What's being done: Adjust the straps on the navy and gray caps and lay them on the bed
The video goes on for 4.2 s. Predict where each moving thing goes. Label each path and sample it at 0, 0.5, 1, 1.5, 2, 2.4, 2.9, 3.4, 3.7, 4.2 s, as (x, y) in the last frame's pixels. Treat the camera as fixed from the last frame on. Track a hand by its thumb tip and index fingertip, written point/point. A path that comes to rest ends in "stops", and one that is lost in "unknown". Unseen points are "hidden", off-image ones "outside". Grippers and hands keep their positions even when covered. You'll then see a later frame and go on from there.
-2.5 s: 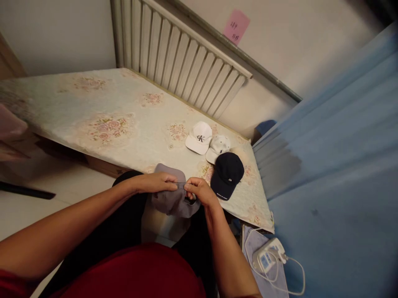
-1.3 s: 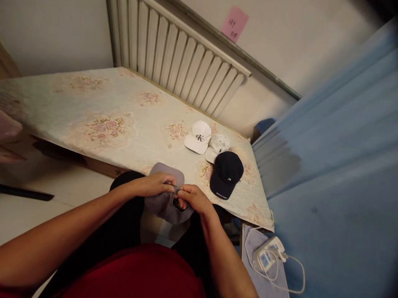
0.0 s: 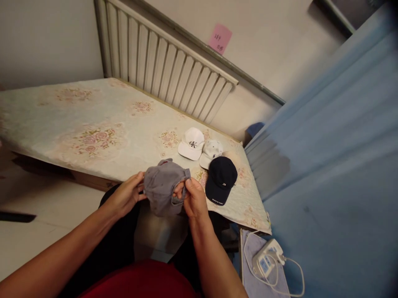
gray baseball cap: (165, 187) (179, 172) (184, 169) (188, 161) (187, 161) (186, 159) (186, 157) (181, 158) (178, 157) (178, 160)
left hand: (146, 173)/(151, 174) (168, 162)/(167, 154) (168, 177)/(171, 179) (171, 163)/(172, 156) (171, 167)/(165, 158) (184, 183)/(184, 169) (190, 179)/(188, 173) (188, 171)/(187, 173) (185, 170)/(183, 172) (188, 175)/(184, 178)
right hand: (187, 179)/(182, 184) (198, 171)/(193, 170) (207, 172)/(204, 169) (207, 171)/(203, 169) (207, 170)/(202, 166) (202, 169)/(197, 165) (202, 169)/(196, 166) (195, 173)/(190, 172) (199, 174)/(198, 175) (192, 178)/(194, 181)

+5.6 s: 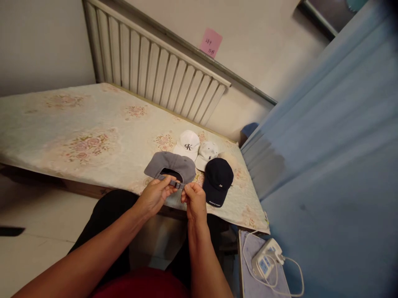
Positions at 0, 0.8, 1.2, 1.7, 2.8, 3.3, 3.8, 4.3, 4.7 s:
gray baseball cap: (170, 166) (169, 166) (171, 167) (173, 168) (177, 173) (181, 175) (181, 174) (183, 174) (189, 181)
left hand: (175, 177)/(175, 180) (178, 181)/(177, 184) (176, 180)/(175, 183) (175, 180)/(178, 179) (159, 172)/(165, 167) (161, 172)/(170, 167) (156, 171)/(163, 163) (159, 170)/(169, 163) (175, 178)/(184, 172)
right hand: (185, 185)/(187, 189) (178, 190)/(176, 184) (180, 190)/(179, 185) (183, 193)/(181, 186) (190, 191)/(192, 187) (193, 191)/(191, 183) (202, 185)/(198, 183) (212, 187)/(204, 181) (191, 187)/(191, 184)

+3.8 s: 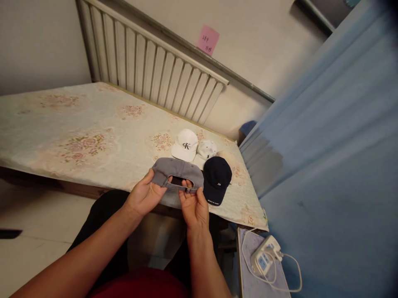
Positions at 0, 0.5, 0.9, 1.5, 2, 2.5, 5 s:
gray baseball cap: (177, 173) (180, 173) (186, 181) (179, 178) (177, 181) (171, 176) (169, 191)
left hand: (152, 170)/(160, 163) (156, 170)/(166, 162) (172, 177)/(181, 172) (156, 168)/(165, 163) (167, 177)/(173, 170) (160, 174)/(163, 162) (171, 171)/(175, 175)
right hand: (199, 184)/(195, 182) (209, 186)/(201, 180) (188, 187)/(188, 183) (198, 188)/(200, 181) (189, 189)/(191, 180) (194, 189)/(195, 181) (183, 206)/(181, 197)

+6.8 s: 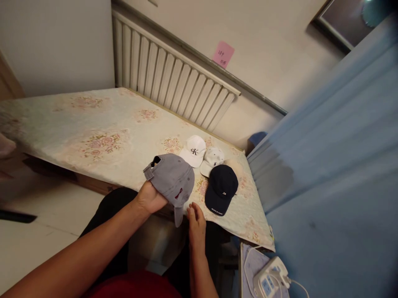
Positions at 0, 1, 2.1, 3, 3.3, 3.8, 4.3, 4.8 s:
gray baseball cap: (172, 180) (185, 184) (178, 190) (171, 199) (172, 202) (172, 205) (172, 206) (173, 208)
left hand: (164, 165)/(177, 161) (184, 184)/(189, 172) (186, 190)/(186, 188) (184, 196)/(184, 190) (184, 198)/(186, 191) (185, 201)/(187, 194) (186, 203)/(187, 195) (186, 207)/(187, 198)
right hand: (190, 209)/(192, 203) (195, 202)/(197, 190) (191, 201)/(190, 187) (186, 201)/(185, 199) (187, 201)/(188, 198) (188, 201)/(190, 200) (188, 201)/(189, 203) (188, 202)/(190, 203)

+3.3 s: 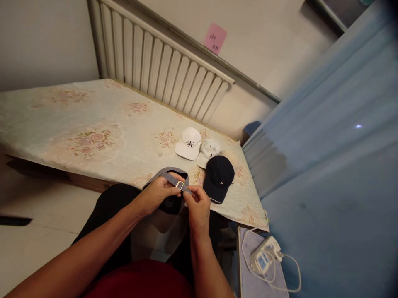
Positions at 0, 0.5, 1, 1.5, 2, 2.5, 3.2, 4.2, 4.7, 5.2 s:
gray baseball cap: (169, 194) (170, 197) (170, 198) (171, 200) (171, 200) (171, 201) (171, 201) (172, 204) (174, 201) (177, 195)
left hand: (182, 189)/(183, 182) (182, 192)/(184, 185) (184, 194)/(184, 186) (184, 197)/(184, 189) (184, 197)/(185, 189) (180, 186)/(184, 186) (182, 184)/(182, 189) (182, 186)/(184, 190) (173, 177)/(176, 180) (171, 173)/(180, 176)
right hand: (185, 191)/(185, 190) (185, 192)/(187, 191) (185, 192)/(187, 193) (186, 193)/(187, 194) (187, 193)/(188, 192) (183, 197)/(185, 188) (185, 198)/(185, 195) (186, 200)/(186, 197) (186, 201)/(186, 198) (176, 206)/(177, 202)

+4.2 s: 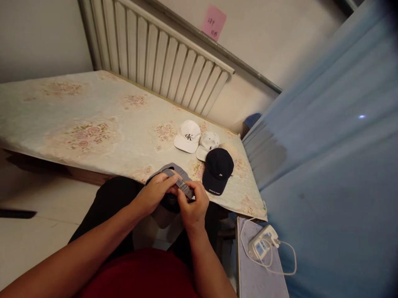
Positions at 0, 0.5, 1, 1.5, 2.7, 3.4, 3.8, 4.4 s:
gray baseball cap: (169, 194) (171, 191) (174, 185) (175, 183) (169, 209) (177, 171) (176, 173) (175, 180)
left hand: (179, 176)/(182, 180) (169, 168)/(172, 171) (168, 164)/(177, 167) (172, 168)/(182, 171) (178, 194)/(178, 196) (174, 177)/(174, 177) (179, 164)/(181, 168) (176, 181)/(173, 183)
right hand: (183, 190)/(183, 187) (184, 191)/(183, 188) (174, 196)/(174, 193) (186, 184)/(189, 177) (187, 184)/(177, 182) (201, 159)/(197, 153) (198, 165)/(195, 158) (197, 174)/(192, 174)

